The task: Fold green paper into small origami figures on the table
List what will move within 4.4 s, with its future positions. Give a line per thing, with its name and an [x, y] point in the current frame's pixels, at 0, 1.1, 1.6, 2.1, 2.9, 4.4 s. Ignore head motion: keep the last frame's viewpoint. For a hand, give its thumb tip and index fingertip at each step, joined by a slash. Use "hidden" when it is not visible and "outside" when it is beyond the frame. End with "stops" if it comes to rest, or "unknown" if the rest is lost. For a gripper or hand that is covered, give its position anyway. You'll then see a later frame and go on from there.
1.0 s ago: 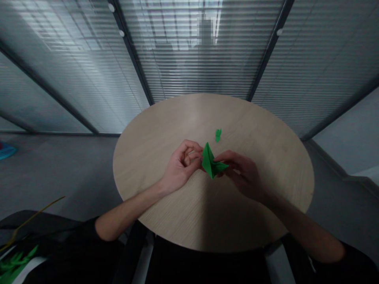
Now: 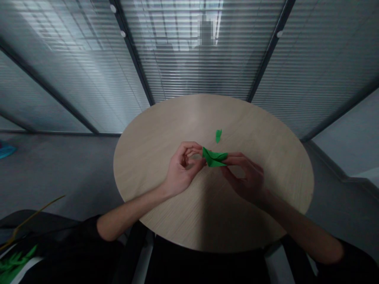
green folded origami paper: [214, 158] [217, 165] [217, 168] [216, 166] [212, 157] [213, 156]
left hand: [206, 160]/[200, 151] [206, 169]/[215, 166] [207, 172]/[219, 165] [208, 172]/[218, 165] [214, 162]/[215, 165] [215, 163]/[209, 169]
right hand: [222, 167]/[222, 165] [223, 168]/[218, 163] [222, 170]/[216, 165] [221, 168]/[216, 164] [213, 163]/[216, 168] [215, 161]/[218, 172]

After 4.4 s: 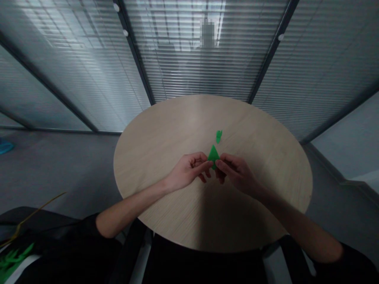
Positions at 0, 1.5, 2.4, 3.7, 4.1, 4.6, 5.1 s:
left hand: [215, 163]/[209, 169] [210, 165]/[210, 156] [208, 166]/[212, 167] [212, 169]/[208, 163] [206, 164]/[209, 160] [211, 165]/[207, 159] [213, 167]/[206, 153]
right hand: [215, 161]/[218, 172] [214, 165]/[217, 168] [218, 164]/[215, 165] [217, 163]/[214, 164] [218, 161]/[215, 163] [216, 164]/[215, 164] [216, 163]/[217, 168]

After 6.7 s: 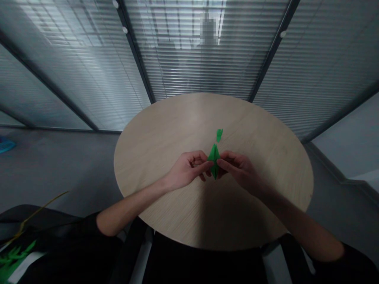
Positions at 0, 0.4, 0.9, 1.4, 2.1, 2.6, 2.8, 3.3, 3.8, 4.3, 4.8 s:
left hand: [216, 164]/[209, 168] [215, 164]/[210, 167] [213, 158]/[214, 163] [212, 157]/[212, 159] [211, 161]/[212, 159] [216, 171]/[217, 162] [214, 168]/[216, 165] [216, 166]/[214, 159] [213, 160]/[214, 164] [215, 163]/[214, 168] [217, 167]/[214, 170]
right hand: [216, 161]/[215, 166] [216, 159]/[219, 161] [217, 160]/[219, 155] [218, 163]/[220, 158] [218, 163]/[219, 157] [219, 161]/[220, 161] [217, 163]/[217, 161] [216, 160]/[217, 163] stops

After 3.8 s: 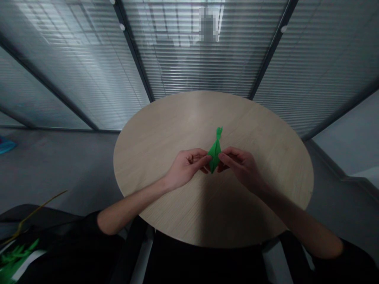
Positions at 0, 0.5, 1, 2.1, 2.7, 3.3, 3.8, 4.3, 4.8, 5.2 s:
left hand: [213, 158]/[214, 162] [215, 161]/[214, 166] [217, 165]/[214, 168] [222, 173]/[217, 176] [221, 174]/[215, 178] [221, 173]/[218, 178] [221, 173]/[218, 178] [222, 171]/[220, 179] [220, 170]/[221, 180] [218, 162]/[220, 180]
right hand: [218, 155]/[218, 161] [217, 157]/[220, 163] [216, 158]/[219, 162] [216, 158]/[218, 165] [217, 156]/[219, 166] [213, 161]/[217, 168] [213, 162]/[216, 168] [213, 160]/[218, 167] [214, 160]/[217, 167] [215, 157]/[219, 165]

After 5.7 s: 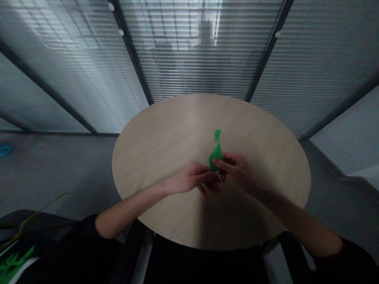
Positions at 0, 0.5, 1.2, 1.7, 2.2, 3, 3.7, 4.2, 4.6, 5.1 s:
left hand: [220, 174]/[220, 185] [213, 159]/[210, 167] [214, 163]/[207, 169] [211, 165]/[205, 145] [211, 170]/[212, 162] [209, 165]/[209, 161] [210, 167]/[209, 164] [210, 167]/[207, 165] stops
right hand: [212, 161]/[217, 170] [212, 163]/[214, 170] [212, 162]/[216, 171] [214, 158]/[216, 166] [215, 157]/[215, 168] [212, 168]/[214, 159] [214, 166]/[216, 163] stops

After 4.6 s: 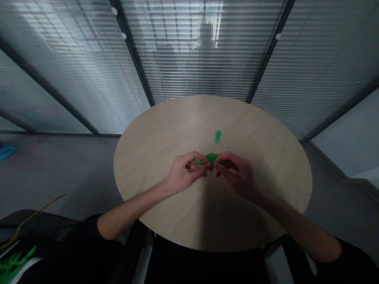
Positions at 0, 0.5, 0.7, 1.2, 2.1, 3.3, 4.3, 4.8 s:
green folded origami paper: [211, 159] [211, 160] [212, 159] [211, 160] [208, 165] [207, 170] stops
left hand: [211, 168]/[207, 166] [210, 167]/[205, 166] [211, 168]/[206, 165] [211, 169]/[205, 168] [208, 171]/[206, 171] [205, 174]/[203, 176] stops
right hand: [214, 166]/[216, 166] [214, 165]/[216, 166] [214, 165]/[217, 166] [214, 165]/[218, 167] [213, 168]/[213, 169] [211, 173]/[213, 175] stops

